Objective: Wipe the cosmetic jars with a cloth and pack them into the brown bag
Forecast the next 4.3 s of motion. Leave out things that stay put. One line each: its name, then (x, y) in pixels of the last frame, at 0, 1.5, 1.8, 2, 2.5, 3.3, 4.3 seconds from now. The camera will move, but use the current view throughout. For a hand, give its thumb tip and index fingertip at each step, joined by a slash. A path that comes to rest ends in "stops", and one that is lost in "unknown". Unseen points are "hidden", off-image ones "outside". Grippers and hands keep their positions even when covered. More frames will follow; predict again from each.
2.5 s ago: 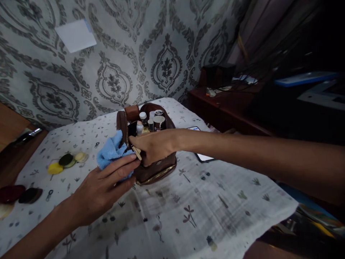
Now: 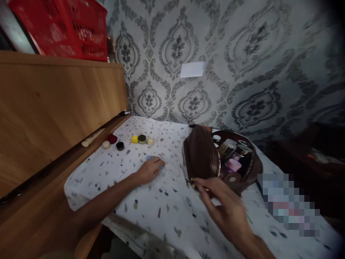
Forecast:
blue cloth: (151, 158) (109, 138) (120, 138) (124, 141) (147, 141) (144, 144) (145, 160)
red jar with gold lid: (112, 139) (112, 139) (129, 138) (132, 142) (152, 146) (152, 146) (169, 147)
left hand: (158, 167)/(165, 167) (122, 138)/(125, 131) (123, 141)/(127, 135) (124, 141)/(130, 138) (149, 145)/(154, 144) (148, 146)/(151, 142) (146, 169)/(150, 169)
right hand: (199, 187)/(195, 184) (165, 184)/(160, 182) (165, 185)/(159, 182) (165, 185)/(159, 183) (164, 185)/(159, 183) (165, 184)/(160, 183) (164, 169)/(176, 161)

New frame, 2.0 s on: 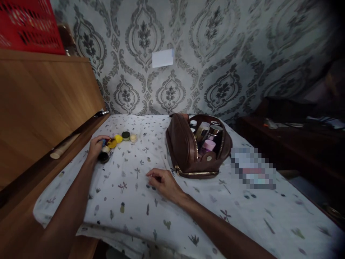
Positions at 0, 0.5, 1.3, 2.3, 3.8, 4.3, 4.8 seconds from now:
blue cloth: (103, 143) (127, 139) (126, 142) (127, 159) (150, 150) (147, 162) (150, 164)
small cream jar: (106, 150) (106, 150) (106, 150) (106, 150) (158, 160) (154, 162) (156, 164)
red jar with gold lid: (112, 143) (132, 143) (134, 143) (151, 141) stops
left hand: (103, 143)/(109, 139) (129, 142)/(135, 140) (130, 143)/(132, 139) (129, 168)/(134, 167) (154, 163)/(160, 153) (150, 151)/(154, 151) (158, 169)/(155, 155)
right hand: (151, 180)/(145, 178) (150, 179)/(145, 179) (150, 179)/(146, 178) (149, 163)/(160, 153) (154, 162)/(157, 159) (152, 170)/(156, 158) (158, 158)/(158, 165)

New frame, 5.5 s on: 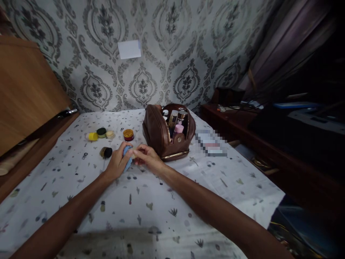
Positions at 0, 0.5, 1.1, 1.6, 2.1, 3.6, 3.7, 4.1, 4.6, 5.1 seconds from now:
blue cloth: (128, 156) (126, 162) (124, 159) (128, 154) (126, 156) hidden (146, 143) (153, 143) (151, 143) (149, 145)
small cream jar: (132, 153) (131, 152) (135, 152) (134, 152) (133, 156) (193, 129) (194, 129) (195, 128) (179, 134) (177, 138)
brown leather cosmetic bag: (169, 132) (169, 132) (169, 132) (169, 132) (169, 132) (172, 128) (172, 129) (176, 126) (173, 127) (173, 128)
left hand: (132, 149)/(132, 149) (129, 143)/(129, 152) (120, 139)/(124, 148) (134, 152)/(132, 147) (132, 148)/(129, 154) (165, 153)/(175, 142) (161, 153)/(173, 143) (164, 152)/(174, 145) stops
right hand: (133, 150)/(136, 153) (128, 160)/(131, 148) (128, 159)/(137, 150) (130, 160)/(133, 150) (132, 162)/(131, 154) (188, 132)/(188, 125) unknown

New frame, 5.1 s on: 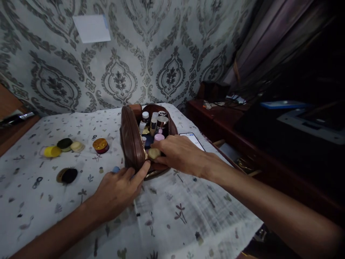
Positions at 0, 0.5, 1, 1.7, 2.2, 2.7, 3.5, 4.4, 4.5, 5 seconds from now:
blue cloth: (116, 170) (113, 172) (113, 172) (83, 161) (64, 155) (62, 162) (58, 173) (39, 143) (70, 139) (58, 145)
small cream jar: (77, 146) (77, 146) (77, 146) (77, 146) (77, 144) (77, 143) (97, 179) stops
brown jar with black lid: (67, 176) (67, 176) (67, 176) (67, 176) (67, 176) (67, 176) (61, 170) (65, 172) stops
green jar with dark lid: (65, 145) (65, 145) (65, 145) (65, 145) (65, 145) (65, 145) (65, 145) (71, 143) (78, 141) (84, 144)
left hand: (138, 178)/(147, 162) (135, 179)/(149, 162) (134, 178)/(147, 161) (118, 187)/(125, 173) (67, 150)/(70, 146) (75, 147)/(74, 141) (68, 164)/(71, 161) (74, 145)/(72, 140) (77, 143)/(77, 138) (57, 146)/(57, 142)
right hand: (156, 156)/(158, 153) (156, 157)/(154, 155) (154, 156)/(157, 154) (156, 149)/(154, 150) (99, 192)/(126, 199) (88, 179)/(96, 182) (90, 183)/(94, 173) stops

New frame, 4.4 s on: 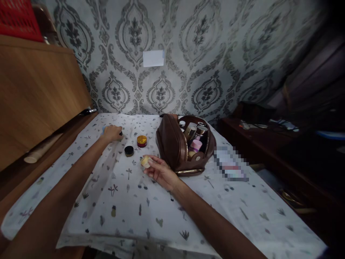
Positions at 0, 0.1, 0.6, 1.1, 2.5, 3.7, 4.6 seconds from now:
blue cloth: (105, 129) (122, 132) (114, 134) (106, 136) (130, 133) (136, 163) (138, 162)
green jar with dark lid: (120, 135) (125, 134) (128, 139) stops
left hand: (123, 136)/(121, 132) (127, 135)/(125, 131) (114, 134)/(113, 132) (112, 139)/(110, 135) (138, 135)/(136, 133) (139, 153)/(141, 157) (148, 164)/(145, 156)
right hand: (148, 162)/(145, 158) (147, 161)/(144, 158) (147, 162)/(144, 158) (148, 161)/(145, 157) (150, 158)/(150, 157) (141, 171)/(145, 162) (149, 161)/(149, 158)

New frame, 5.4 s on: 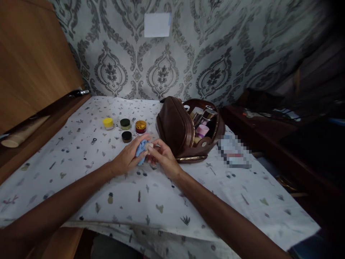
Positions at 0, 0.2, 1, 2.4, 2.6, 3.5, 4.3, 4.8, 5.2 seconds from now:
blue cloth: (142, 150) (141, 149) (140, 150) (136, 150) (137, 150) (144, 140) (170, 125) (168, 127) (166, 128)
small cream jar: (149, 146) (149, 147) (150, 146) (146, 152) (147, 150) (155, 146) (223, 119) (202, 125) (199, 127)
left hand: (146, 152)/(150, 134) (148, 154)/(150, 134) (148, 153)/(148, 141) (143, 142)/(139, 146) (142, 139)/(142, 141) (150, 132)/(149, 137) (176, 140)/(193, 139) (176, 143)/(187, 143) (172, 144)/(185, 144)
right hand: (149, 147)/(152, 148) (150, 146)/(151, 149) (154, 143)/(150, 146) (147, 149)/(145, 150) (148, 150)/(147, 146) (153, 156)/(154, 141) (220, 124)/(219, 111) (204, 129)/(203, 127) (201, 130)/(201, 131)

